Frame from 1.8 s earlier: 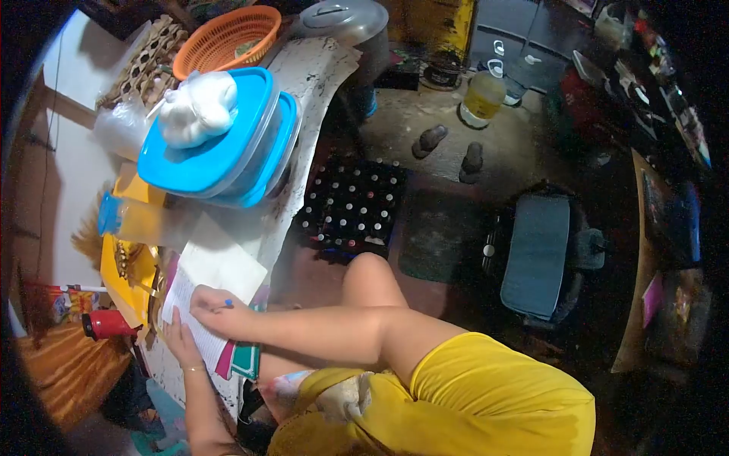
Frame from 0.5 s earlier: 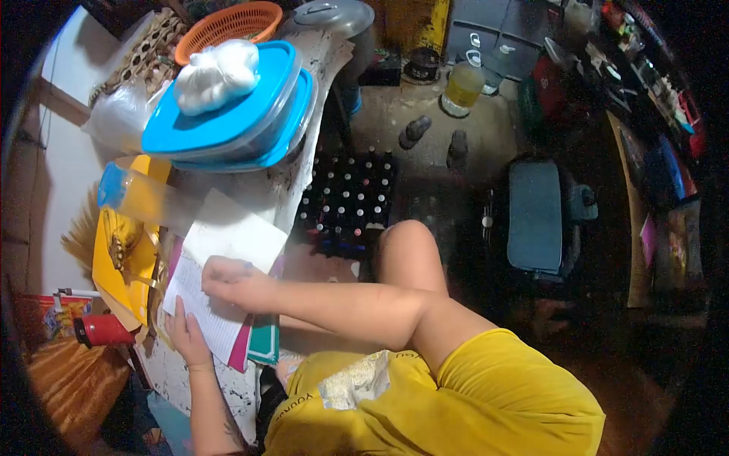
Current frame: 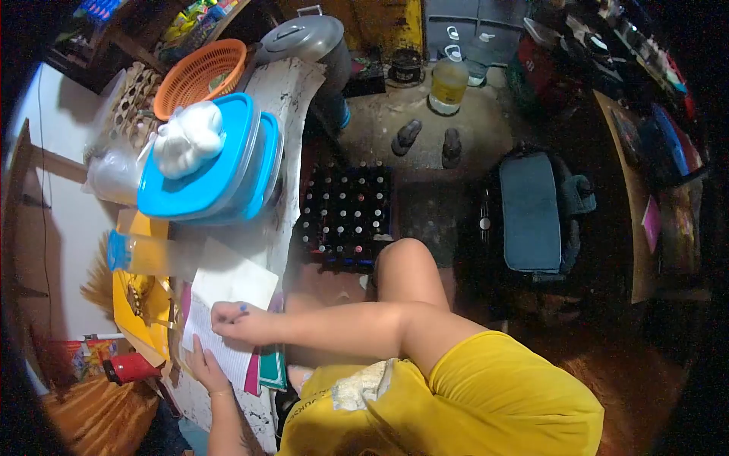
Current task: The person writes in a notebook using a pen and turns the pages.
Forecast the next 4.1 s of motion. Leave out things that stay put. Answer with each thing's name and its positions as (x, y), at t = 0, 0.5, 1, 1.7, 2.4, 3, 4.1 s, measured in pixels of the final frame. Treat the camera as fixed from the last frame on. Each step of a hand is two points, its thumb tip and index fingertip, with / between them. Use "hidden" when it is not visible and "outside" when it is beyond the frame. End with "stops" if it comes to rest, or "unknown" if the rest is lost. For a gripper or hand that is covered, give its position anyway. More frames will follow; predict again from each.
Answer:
clear ballpoint pen with blue ends: (236, 313) (235, 321) (241, 318) outside (206, 382) (230, 321) (254, 380)
spiral notebook with lined pages: (228, 306) (230, 310) (230, 302) (231, 282) (235, 308) (212, 334) (210, 331)
right hand: (213, 329)/(215, 326) (216, 332)/(221, 330) (217, 340)/(218, 335) outside (184, 389)/(188, 376) (213, 313)/(217, 309) (245, 373)/(237, 370)

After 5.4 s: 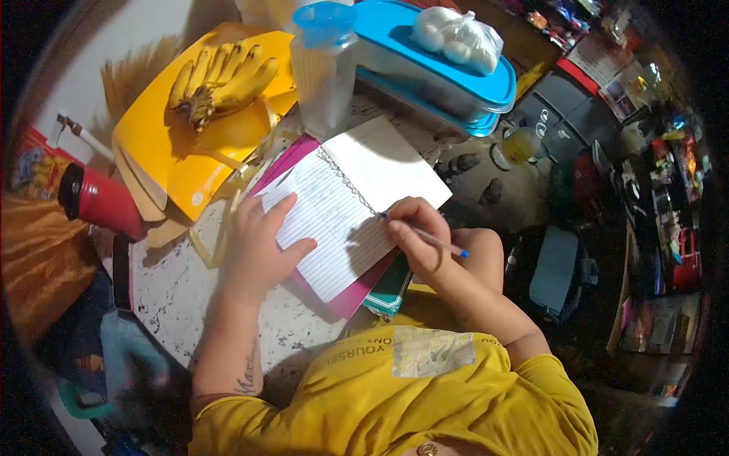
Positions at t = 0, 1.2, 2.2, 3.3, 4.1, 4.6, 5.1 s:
clear ballpoint pen with blue ends: (424, 235) (419, 233) (420, 233) (421, 233) (422, 234) (425, 233) (403, 229)
right hand: (392, 226)/(392, 220) (388, 226)/(389, 218) (389, 225)/(388, 217) (390, 226)/(388, 217) (390, 225)/(388, 217) (395, 224)/(392, 214) (365, 233)/(370, 228)

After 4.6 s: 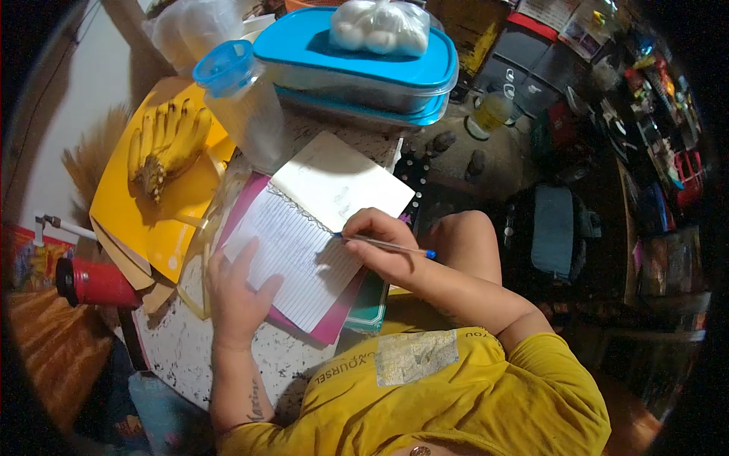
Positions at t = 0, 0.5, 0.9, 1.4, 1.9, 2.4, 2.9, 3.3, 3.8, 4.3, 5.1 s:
clear ballpoint pen with blue ends: (386, 245) (361, 248) (353, 257) (354, 255) (354, 255) (356, 254) (360, 249) (360, 249) (362, 236) (390, 200) (397, 257)
spiral notebook with lined pages: (314, 223) (308, 227) (300, 229) (301, 230) (300, 230) (300, 230) (301, 230) (302, 231) stops
left hand: (273, 280)/(252, 244) (275, 282)/(252, 241) (275, 281)/(250, 242) (276, 281)/(251, 242) (277, 278)/(250, 242) (275, 282)/(251, 241) (274, 281)/(252, 241) (275, 281)/(251, 242) (276, 281)/(252, 241) (264, 274)/(242, 241) (251, 270)/(238, 249)
right hand: (352, 245)/(349, 234) (324, 261)/(329, 254) (313, 271)/(333, 269) (318, 268)/(328, 265) (318, 264)/(338, 264) (318, 261)/(340, 262) (322, 257)/(341, 258) (324, 256)/(343, 258) (329, 247)/(333, 246) (379, 186)/(359, 188) (371, 252)/(361, 250)

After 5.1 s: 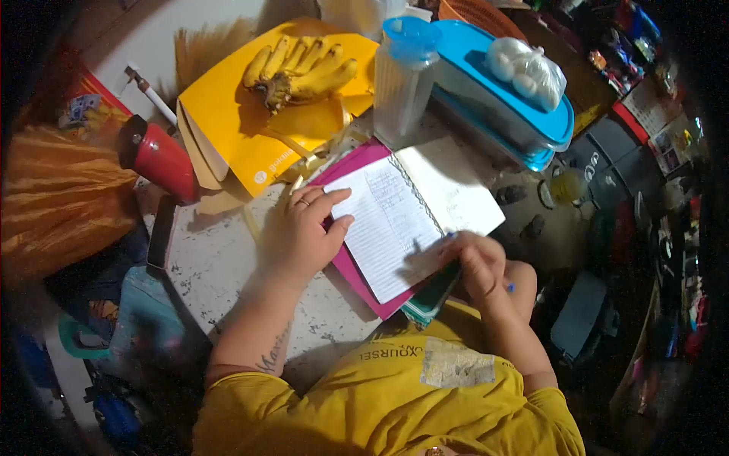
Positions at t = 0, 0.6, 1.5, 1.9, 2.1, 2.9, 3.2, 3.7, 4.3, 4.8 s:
clear ballpoint pen with blue ends: (481, 264) (506, 232) (492, 241) (491, 242) (489, 243) (481, 246) (477, 246) (496, 248) (488, 249) (483, 250)
left hand: (345, 219)/(342, 194) (346, 219)/(345, 195) (336, 213)/(334, 186) (338, 207)/(330, 180) (335, 209)/(326, 184) (342, 212)/(335, 191) stops
right hand: (464, 250)/(450, 247) (521, 215)/(490, 206) (486, 222)/(467, 212) (481, 222)/(464, 215) (477, 223)/(462, 216) (456, 235)/(458, 222) (458, 235)/(458, 222) (497, 228)/(469, 214) (495, 238)/(458, 224) (472, 232)/(456, 226)

